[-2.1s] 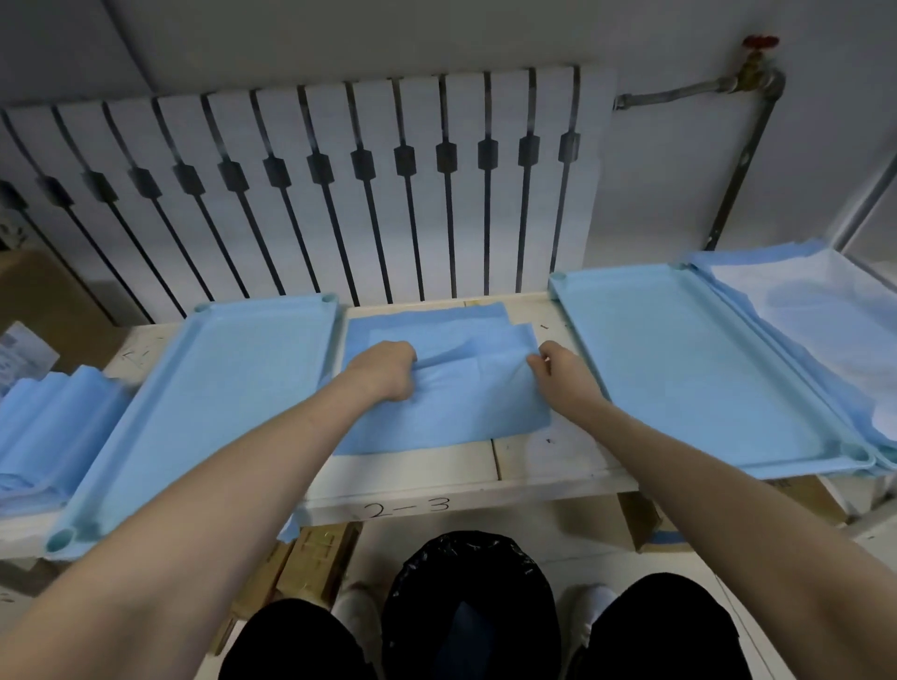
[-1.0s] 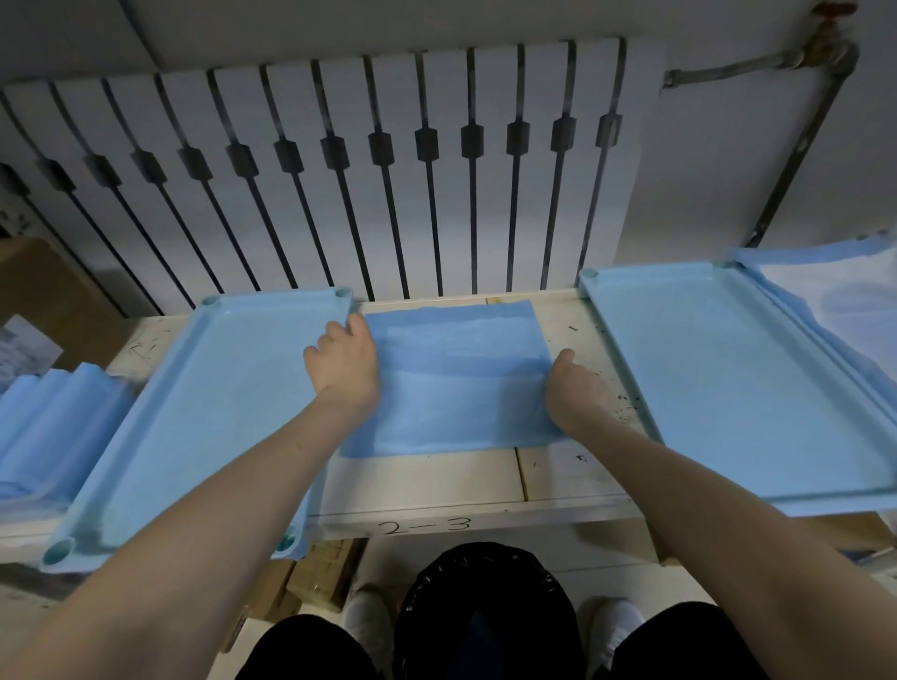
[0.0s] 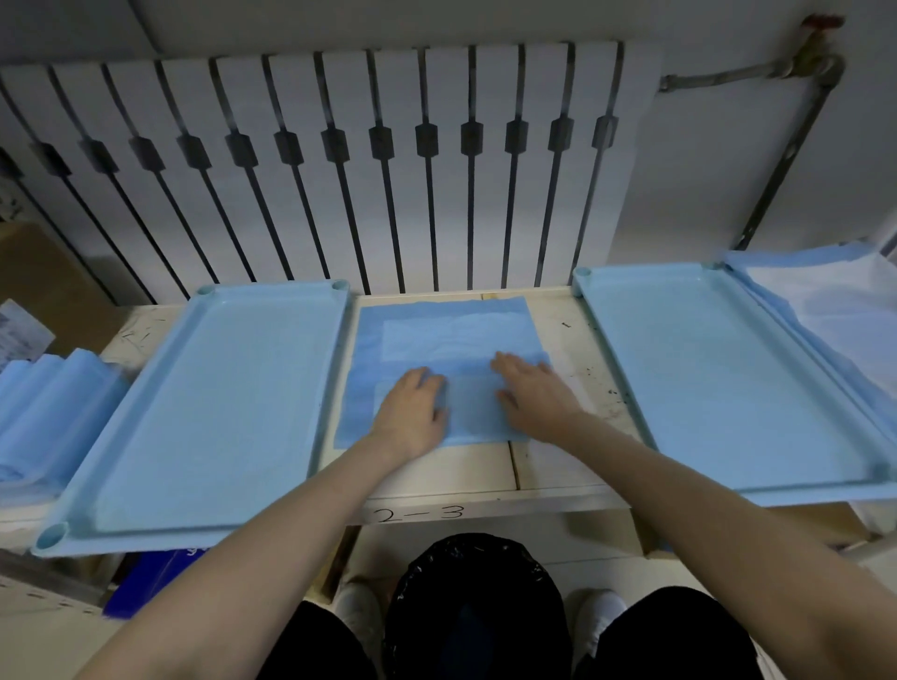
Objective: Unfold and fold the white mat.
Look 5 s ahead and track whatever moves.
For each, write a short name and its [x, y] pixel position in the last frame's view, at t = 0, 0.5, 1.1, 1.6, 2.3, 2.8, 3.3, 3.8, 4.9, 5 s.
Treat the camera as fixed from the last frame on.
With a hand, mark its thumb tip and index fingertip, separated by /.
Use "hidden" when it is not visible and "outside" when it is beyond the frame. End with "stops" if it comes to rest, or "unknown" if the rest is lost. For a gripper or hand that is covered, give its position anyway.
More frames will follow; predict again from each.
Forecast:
blue disposable pad: [451, 367] [452, 375] [471, 397] [482, 415] [449, 394] [450, 387] [445, 385] [443, 391] [448, 395] [454, 398]
left hand: [441, 407]/[438, 373] [410, 445]/[408, 416] [411, 444]/[422, 440] [410, 403]/[423, 411] [394, 353]/[406, 356] [400, 365]/[410, 341] [446, 406]/[436, 370] [398, 412]/[391, 381] [392, 411]/[394, 404] [415, 392]/[422, 372]
right hand: [501, 389]/[493, 358] [553, 455]/[545, 447] [530, 445]/[527, 438] [590, 446]/[605, 458] [534, 365]/[544, 383] [546, 369]/[545, 373] [470, 376]/[461, 341] [523, 367]/[530, 345] [535, 404]/[541, 404] [528, 389]/[531, 386]

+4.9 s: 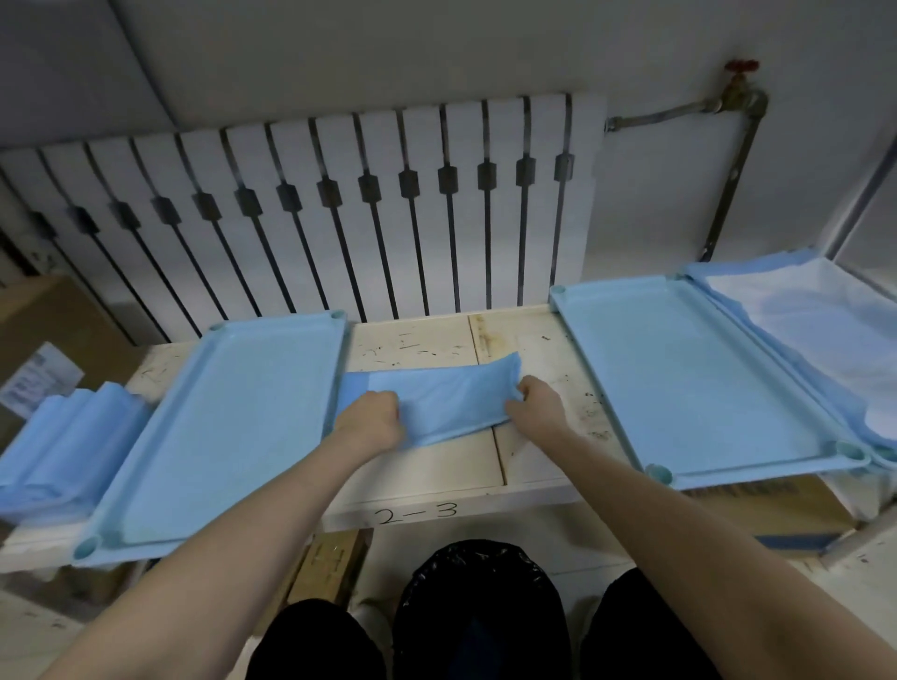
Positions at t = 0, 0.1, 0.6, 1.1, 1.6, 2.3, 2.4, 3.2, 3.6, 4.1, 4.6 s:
blue disposable pad: [437, 402] [442, 404] [489, 465] [480, 400] [472, 364] [460, 434] stops
left hand: [387, 420]/[390, 414] [406, 400]/[413, 383] [449, 409]/[440, 383] [417, 311]/[423, 295] [417, 394]/[442, 399] [409, 445]/[424, 449] [409, 434]/[427, 428] [420, 441]/[436, 400] [423, 445]/[434, 401] [399, 472]/[425, 464] [407, 519]/[435, 476]
right hand: [516, 406]/[521, 405] [508, 392]/[508, 388] [487, 353]/[489, 343] [534, 284]/[528, 285] [539, 379]/[521, 380] [513, 430]/[493, 425] [494, 438]/[483, 410] [501, 370]/[491, 360] [464, 406]/[453, 400] [518, 459]/[500, 460] [527, 503]/[495, 482]

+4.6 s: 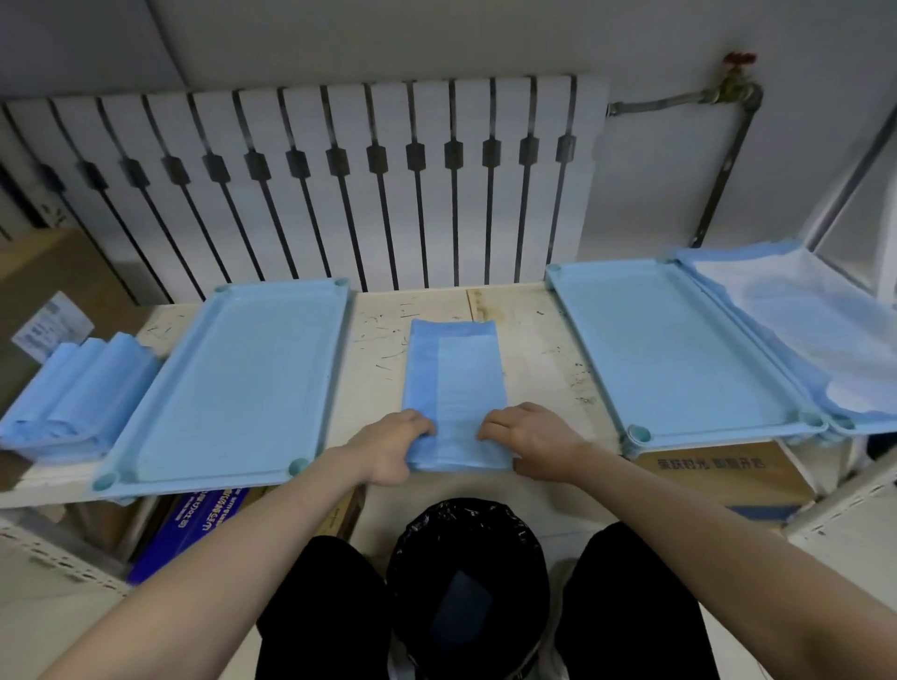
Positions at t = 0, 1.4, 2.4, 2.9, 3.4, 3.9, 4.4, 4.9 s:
blue disposable pad: [457, 397] [455, 370] [456, 372] [457, 367] [455, 382] [455, 367] [447, 373] [441, 376]
left hand: [405, 467]/[431, 431] [410, 386]/[398, 382] [407, 399]/[411, 376] [439, 425]/[440, 394] [421, 409]/[419, 407] [410, 393]/[404, 394] [408, 391]/[397, 381] [433, 396]/[423, 368]
right hand: [516, 457]/[487, 438] [503, 373]/[512, 390] [504, 388]/[496, 358] [496, 397]/[494, 400] [500, 427]/[499, 395] [502, 373]/[510, 387] [495, 362]/[502, 373] [462, 366]/[460, 341]

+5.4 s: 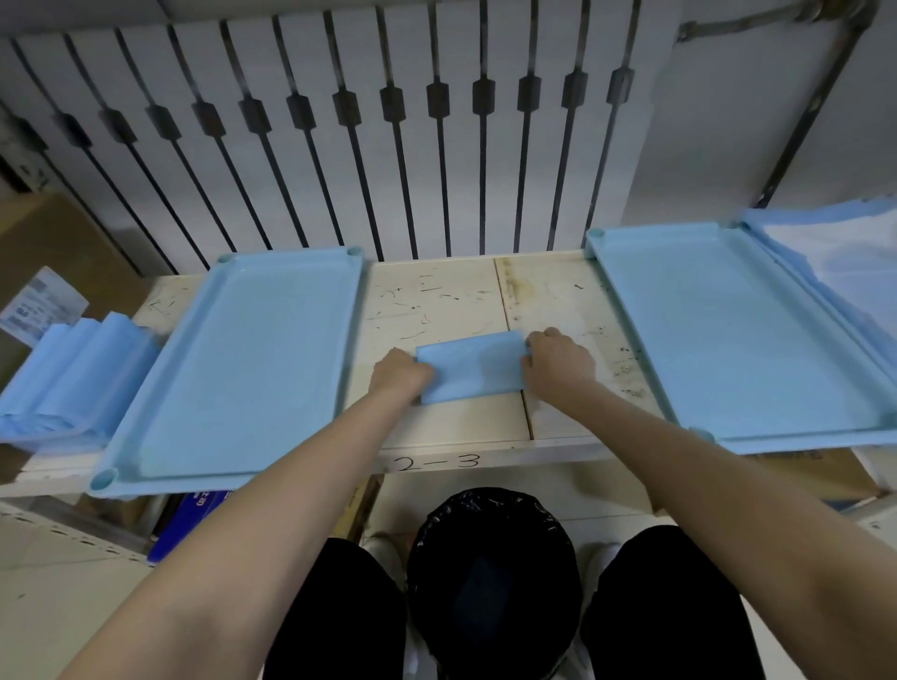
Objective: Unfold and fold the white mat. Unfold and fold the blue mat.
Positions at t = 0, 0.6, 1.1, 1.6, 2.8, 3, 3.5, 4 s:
blue disposable pad: [471, 366] [490, 351] [512, 383] [508, 529] [505, 592] [505, 592] [505, 592] hidden
white pad with blue backing: [844, 266] [844, 266] [844, 266] [844, 266] [844, 266] [844, 266] [859, 298] [646, 357]
left hand: [417, 376]/[414, 373] [474, 361]/[477, 346] [414, 407]/[420, 398] [461, 477]/[477, 482] [696, 427]/[721, 434] [738, 429]/[769, 439] [706, 421]/[731, 418] [729, 313]/[693, 262]
right hand: [532, 352]/[534, 347] [523, 350]/[533, 358] [564, 388]/[559, 383] [529, 543]/[543, 551] [856, 424]/[847, 393] outside outside [770, 258]/[762, 229]

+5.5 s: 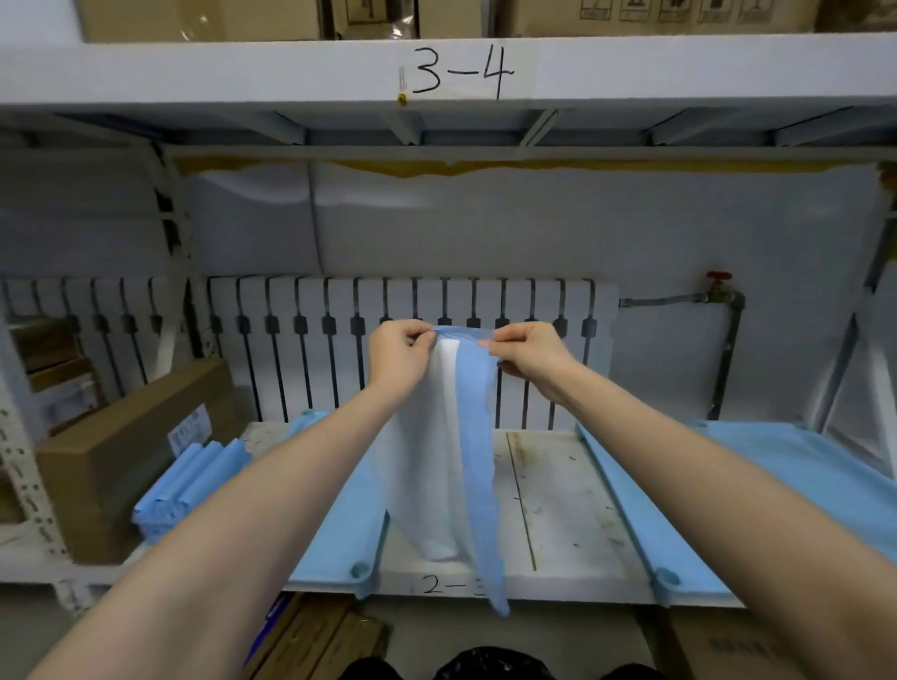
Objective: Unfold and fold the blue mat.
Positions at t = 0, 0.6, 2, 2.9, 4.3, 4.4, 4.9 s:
white pad with blue backing: [446, 449] [447, 468] [485, 542] [499, 453] [510, 513] [506, 507] [496, 485]
left hand: [428, 333]/[436, 333] [415, 356]/[421, 366] [458, 378]/[457, 374] [432, 313]/[450, 305] [419, 470]/[422, 479] [421, 438]/[424, 443] [408, 406]/[404, 398]
right hand: [476, 346]/[482, 343] [503, 400]/[497, 382] [598, 405]/[584, 408] [567, 327]/[547, 317] [612, 488]/[603, 488] [607, 450]/[594, 449] [566, 393]/[555, 386]

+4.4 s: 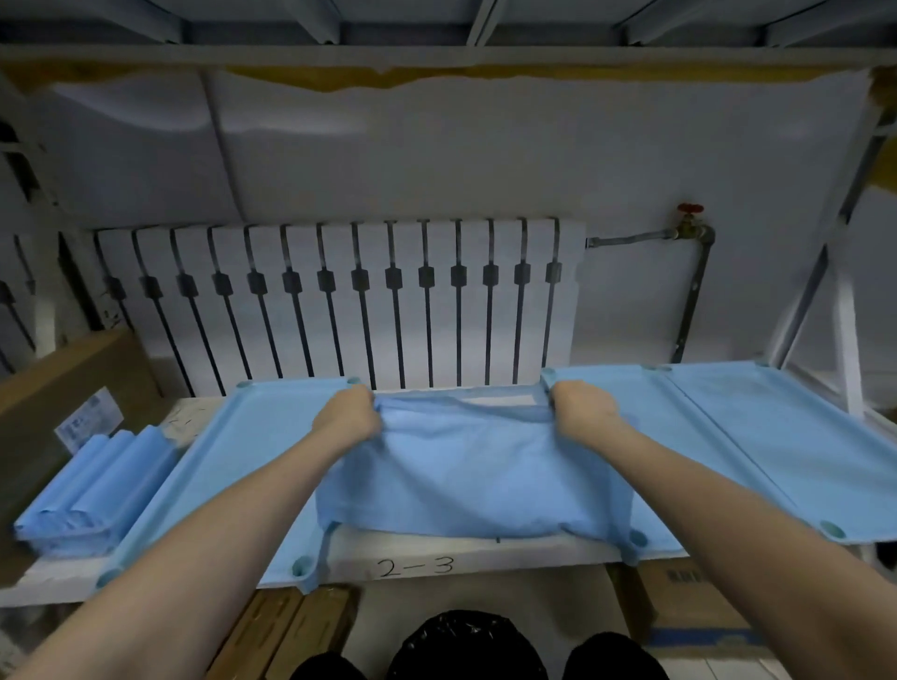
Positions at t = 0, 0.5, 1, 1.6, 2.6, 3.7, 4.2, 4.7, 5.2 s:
white pad with blue backing: [469, 470] [457, 426] [445, 443] [458, 433] [429, 446] [460, 499] [457, 513] [464, 509] [469, 494]
left hand: [365, 413]/[369, 418] [355, 372]/[351, 364] [395, 421]/[396, 399] [393, 495]/[381, 474] [435, 493]/[438, 490] [407, 501]/[397, 496] [400, 445]/[392, 435] [431, 440]/[436, 432] [433, 498]/[436, 472]
right hand: [573, 411]/[559, 409] [530, 347]/[518, 339] [478, 402]/[470, 381] [460, 496]/[462, 491] [484, 437]/[468, 425] [483, 467]/[471, 462] [511, 430]/[507, 423] [519, 413]/[513, 403] [524, 468]/[518, 457]

